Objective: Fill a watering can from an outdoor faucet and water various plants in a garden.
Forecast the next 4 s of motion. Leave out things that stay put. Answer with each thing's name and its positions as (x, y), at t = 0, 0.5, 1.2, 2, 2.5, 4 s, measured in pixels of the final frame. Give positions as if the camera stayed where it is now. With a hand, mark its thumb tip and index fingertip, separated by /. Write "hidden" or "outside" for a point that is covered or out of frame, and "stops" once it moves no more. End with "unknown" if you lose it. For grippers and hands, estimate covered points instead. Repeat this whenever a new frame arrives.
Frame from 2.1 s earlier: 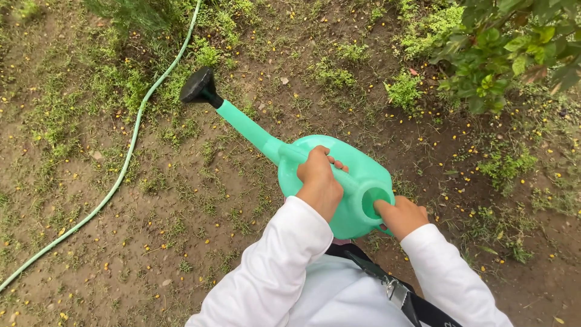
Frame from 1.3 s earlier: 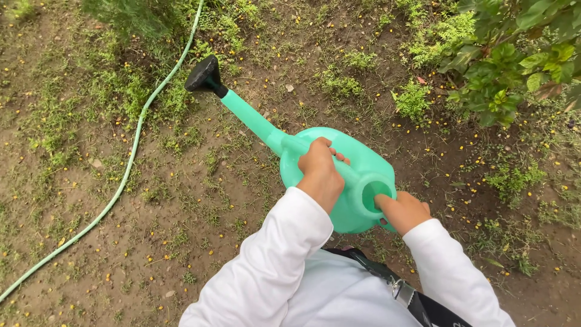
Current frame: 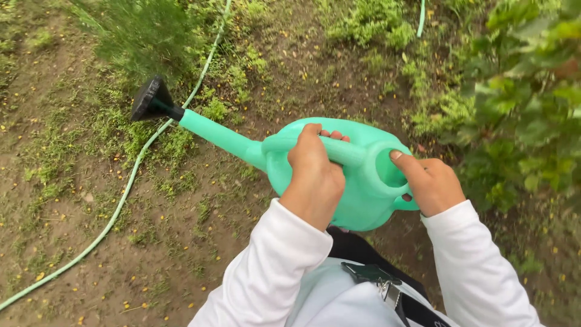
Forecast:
green watering can with black sprinkler head: (334, 172) (357, 68) outside outside outside outside
left hand: (316, 127)/(320, 130) (344, 16)/(348, 22) outside outside outside outside
right hand: (397, 155)/(397, 186) (426, 30)/(423, 65) outside outside outside (420, 2)/(401, 24)

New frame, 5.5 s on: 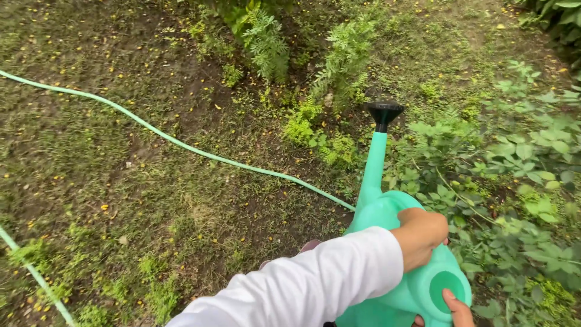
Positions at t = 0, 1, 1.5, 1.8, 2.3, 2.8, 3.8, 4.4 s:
green watering can with black sprinkler head: (398, 263) (366, 265) (348, 264) (342, 265) (332, 262) (323, 249) (320, 236) (322, 207)
left hand: (429, 216)/(437, 233) (374, 214)/(377, 217) (357, 205)/(359, 208) (343, 203)/(346, 206) (332, 200)/(332, 204) (319, 201)/(297, 181) (303, 192)/(296, 182) (295, 168)/(288, 160)
right hand: (446, 288)/(436, 280) (393, 278)/(380, 294) (378, 267)/(361, 295) (365, 263)/(351, 292) (352, 256)/(342, 291) (334, 241)/(331, 279) (325, 225)/(337, 266) (323, 192)/(340, 227)

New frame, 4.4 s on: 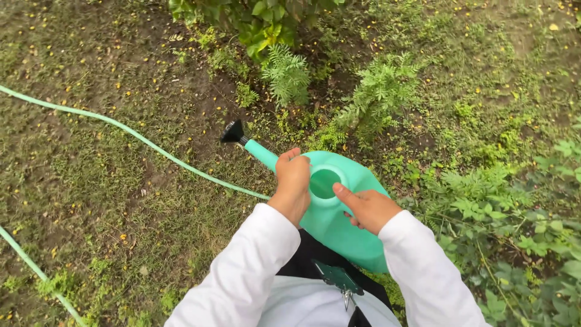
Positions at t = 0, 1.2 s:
green watering can with black sprinkler head: (334, 200) (337, 179)
left hand: (307, 159)/(299, 148) (321, 139)/(314, 129)
right hand: (336, 187)/(352, 219) (350, 167)/(364, 196)

